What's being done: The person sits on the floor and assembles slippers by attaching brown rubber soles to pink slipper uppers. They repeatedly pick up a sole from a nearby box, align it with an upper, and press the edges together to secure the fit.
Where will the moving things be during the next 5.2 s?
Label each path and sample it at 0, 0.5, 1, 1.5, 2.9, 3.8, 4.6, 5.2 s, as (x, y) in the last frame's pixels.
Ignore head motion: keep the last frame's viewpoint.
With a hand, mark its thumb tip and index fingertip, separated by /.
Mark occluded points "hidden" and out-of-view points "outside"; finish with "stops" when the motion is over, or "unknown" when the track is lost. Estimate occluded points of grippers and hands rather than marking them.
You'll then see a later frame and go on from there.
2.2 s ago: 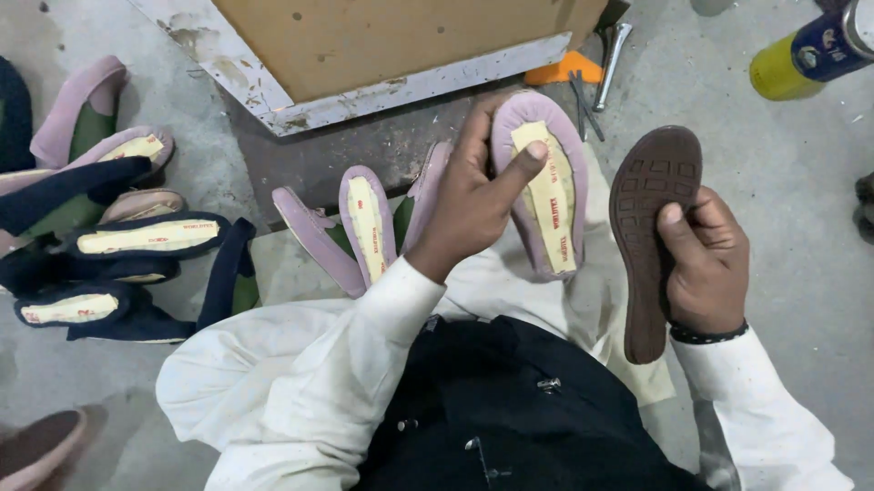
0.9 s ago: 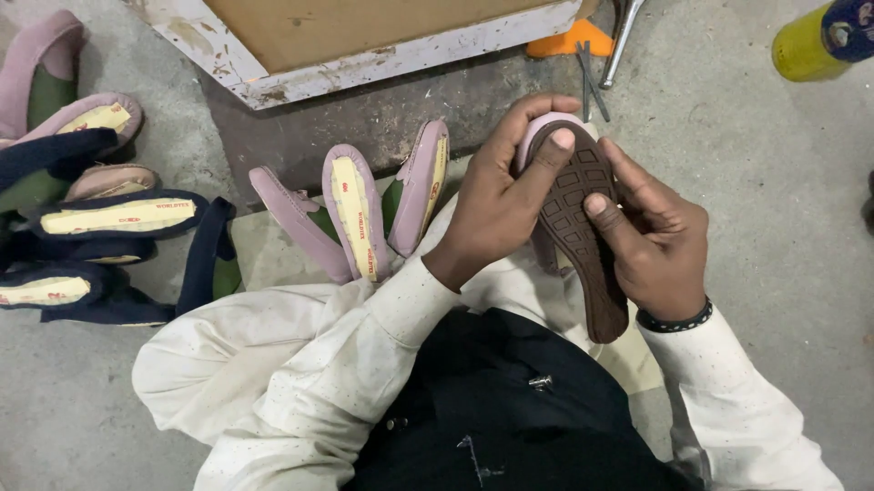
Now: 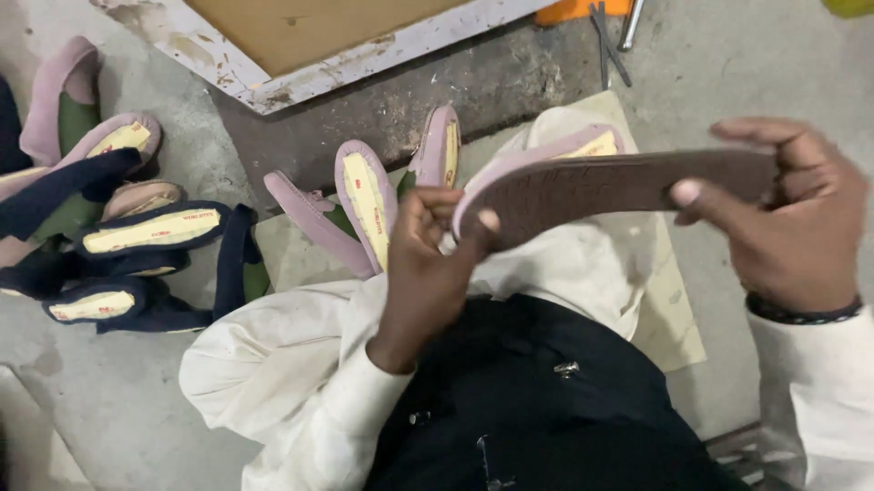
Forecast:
pink slipper upper: (539, 161) (556, 207) (543, 208) (542, 207) (548, 217) (547, 219) (547, 219) (537, 269)
brown rubber sole: (608, 188) (581, 233) (562, 230) (559, 229) (551, 258) (552, 267) (557, 266) (508, 268)
left hand: (488, 216)/(461, 200) (538, 313)/(522, 228) (530, 312)/(517, 228) (531, 312)/(518, 229) (572, 284)/(542, 169) (562, 268)/(540, 171) (557, 227)/(537, 166) (540, 234)/(521, 197)
right hand: (673, 186)/(712, 138) (630, 186)/(660, 142) (596, 176)/(617, 139) (597, 170)/(607, 133) (571, 255)/(575, 212) (565, 238)/(575, 216) (571, 223)/(583, 220) (521, 212)/(527, 157)

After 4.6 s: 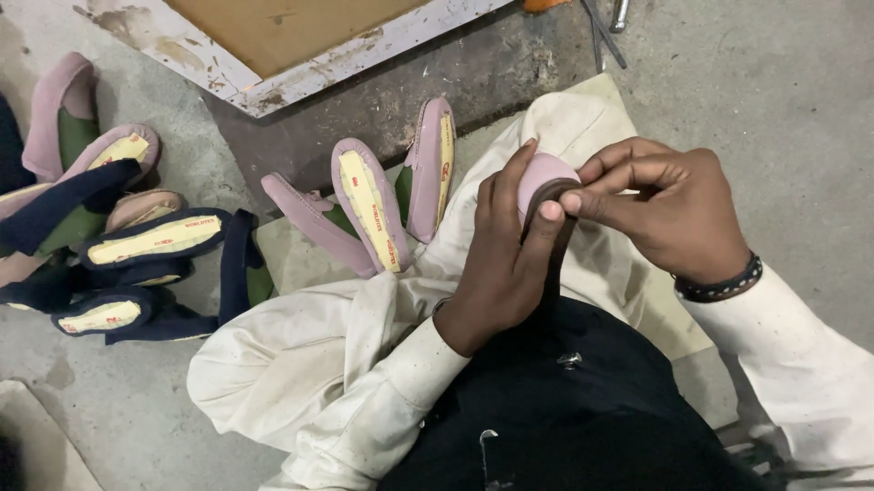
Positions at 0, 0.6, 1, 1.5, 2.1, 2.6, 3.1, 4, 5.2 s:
pink slipper upper: (542, 198) (535, 251) (536, 249) (545, 254) (540, 222) (560, 220) (555, 222) (516, 245) (523, 240)
brown rubber sole: (554, 245) (507, 252) (509, 252) (519, 252) (510, 226) (531, 224) (526, 229) (497, 258) (505, 258)
left hand: (552, 203)/(530, 145) (536, 214)/(516, 180) (501, 216)/(504, 183) (532, 232)/(510, 193) (541, 250)/(518, 204) (570, 266)/(528, 215) (566, 280)/(520, 205) (497, 264)/(476, 175) (514, 256)/(486, 193)
right hand: (567, 201)/(579, 197) (517, 194)/(520, 139) (528, 187)/(524, 139) (542, 191)/(539, 143) (576, 243)/(556, 209) (559, 295)/(573, 234) (530, 156)/(557, 140) (533, 309)/(542, 260) (538, 308)/(548, 256)

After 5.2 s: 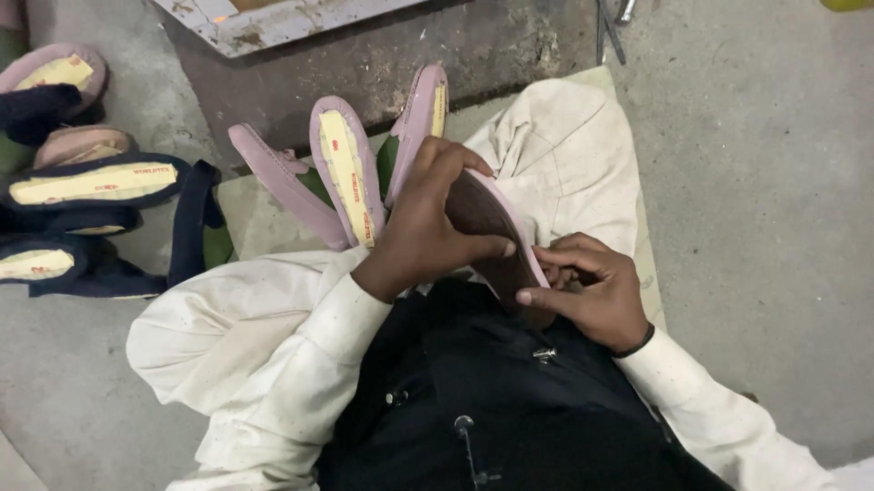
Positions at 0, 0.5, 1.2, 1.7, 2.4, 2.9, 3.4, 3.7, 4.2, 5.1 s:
pink slipper upper: (516, 229) (513, 243) (522, 264) (505, 274) (467, 228) (456, 258) (415, 271) (373, 268) (323, 284) (107, 396)
brown rubber sole: (496, 245) (494, 262) (503, 265) (532, 276) (499, 217) (492, 258) (450, 271) (399, 305) (352, 319) (150, 400)
left hand: (507, 244)/(487, 175) (502, 239)/(487, 187) (466, 177)/(468, 126) (490, 157)/(508, 202) (493, 160)/(471, 102) (495, 193)/(497, 163) (462, 207)/(468, 189) (441, 255)/(441, 208) (420, 272)/(408, 220) (195, 328)/(194, 327)
right hand: (521, 299)/(537, 248) (498, 262)/(519, 223) (495, 204)/(502, 172) (527, 122)/(548, 192) (513, 322)/(511, 224) (516, 172)/(502, 146) (481, 192)/(467, 165) (432, 216)/(453, 215) (406, 239)/(403, 210) (209, 310)/(188, 283)

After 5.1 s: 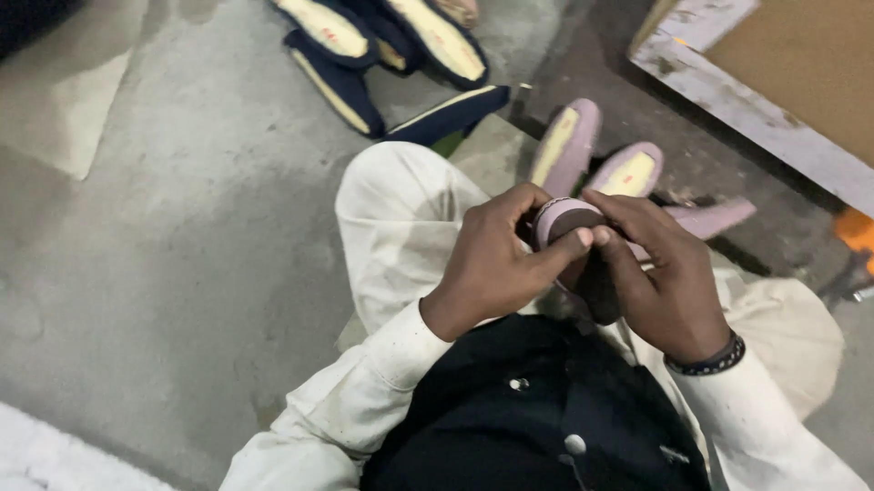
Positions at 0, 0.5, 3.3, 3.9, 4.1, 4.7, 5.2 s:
pink slipper upper: (560, 232) (288, 125) hidden (243, 112) (243, 112) hidden hidden
brown rubber sole: (590, 266) (264, 108) hidden (247, 95) (247, 95) hidden hidden
pink slipper upper: (623, 177) (623, 177) (623, 177) (623, 177) (623, 177) (683, 203) (854, 349)
brown rubber sole: hidden hidden hidden (733, 193) (746, 243) (792, 344) (866, 418)
brown board box lid: (806, 75) hidden hidden outside outside stops
left hand: (588, 234)/(556, 226) (229, 145)/(231, 176) (870, 44)/(848, 47) (713, 266)/(732, 220) (739, 327)/(748, 245) (689, 220)/(704, 135) outside
right hand: (600, 231)/(585, 196) (445, 259)/(435, 215) unknown

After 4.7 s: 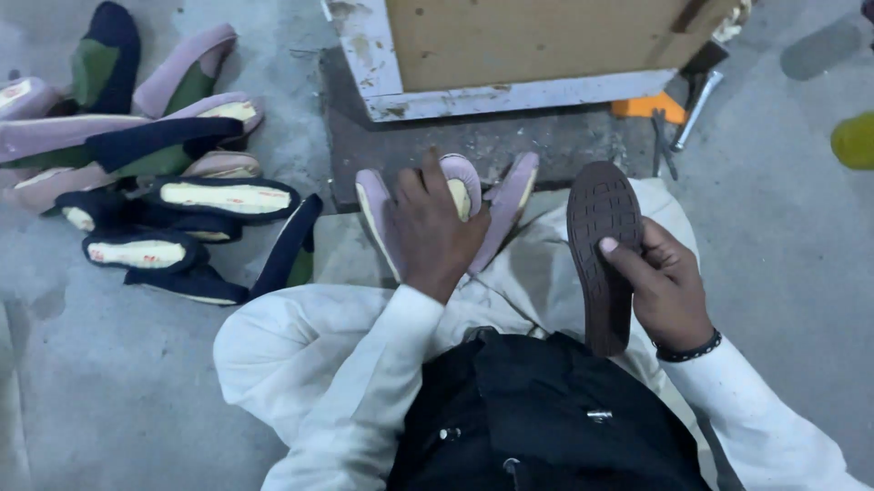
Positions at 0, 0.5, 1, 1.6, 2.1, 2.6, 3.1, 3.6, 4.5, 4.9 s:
pink slipper upper: (457, 205) (620, 236) (621, 232) (626, 231) (622, 232) (623, 228) (589, 222) (639, 267) (616, 270) (610, 270)
brown rubber sole: (604, 252) (693, 269) (641, 272) (651, 271) (648, 271) (639, 270) (625, 266) (681, 288) (636, 286) (629, 286)
left hand: (480, 209)/(429, 152) (655, 215)/(614, 157) (604, 174)/(643, 160) (659, 196)/(654, 169) (653, 193)/(652, 175) (624, 190)/(644, 172) (605, 197)/(604, 178) (610, 349)/(611, 270) (602, 346)/(600, 268) (599, 346)/(599, 269)
right hand: (608, 243)/(601, 222) (713, 248)/(727, 203) (653, 257)/(672, 205) (654, 260)/(675, 209) (650, 262)/(669, 210) (642, 266)/(657, 212) (627, 278)/(634, 216) (719, 268)/(750, 224) (669, 252)/(690, 219) (667, 248)/(679, 214)

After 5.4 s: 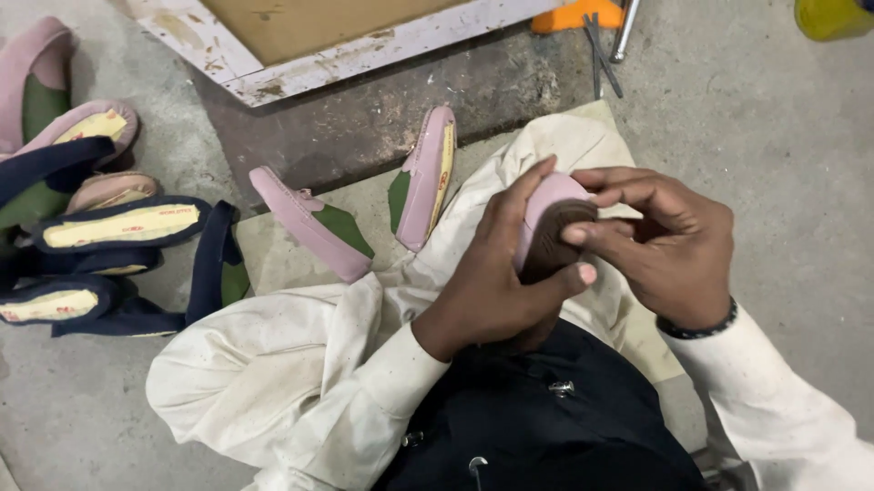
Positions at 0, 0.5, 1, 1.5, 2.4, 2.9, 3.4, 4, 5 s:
pink slipper upper: (538, 225) (542, 234) (551, 268) (541, 267) (573, 245) (575, 244) (522, 252) (525, 252) (572, 276)
brown rubber sole: (549, 259) (551, 279) (518, 275) (512, 263) (547, 247) (548, 246) (499, 269) (509, 274) (558, 281)
left hand: (586, 276)/(548, 162) (566, 259)/(540, 177) (498, 184)/(528, 149) (517, 250)/(503, 213) (587, 275)/(526, 205) (602, 302)/(540, 192) (475, 229)/(460, 181) (512, 272)/(491, 191) (526, 208)/(532, 227)
right hand: (571, 234)/(595, 206) (576, 248)/(588, 240) (538, 217)/(529, 142) (554, 201)/(552, 169) (560, 282)/(589, 246) (561, 161)/(581, 145) (554, 328)/(557, 272) (517, 287)/(539, 241) (608, 165)/(555, 194)

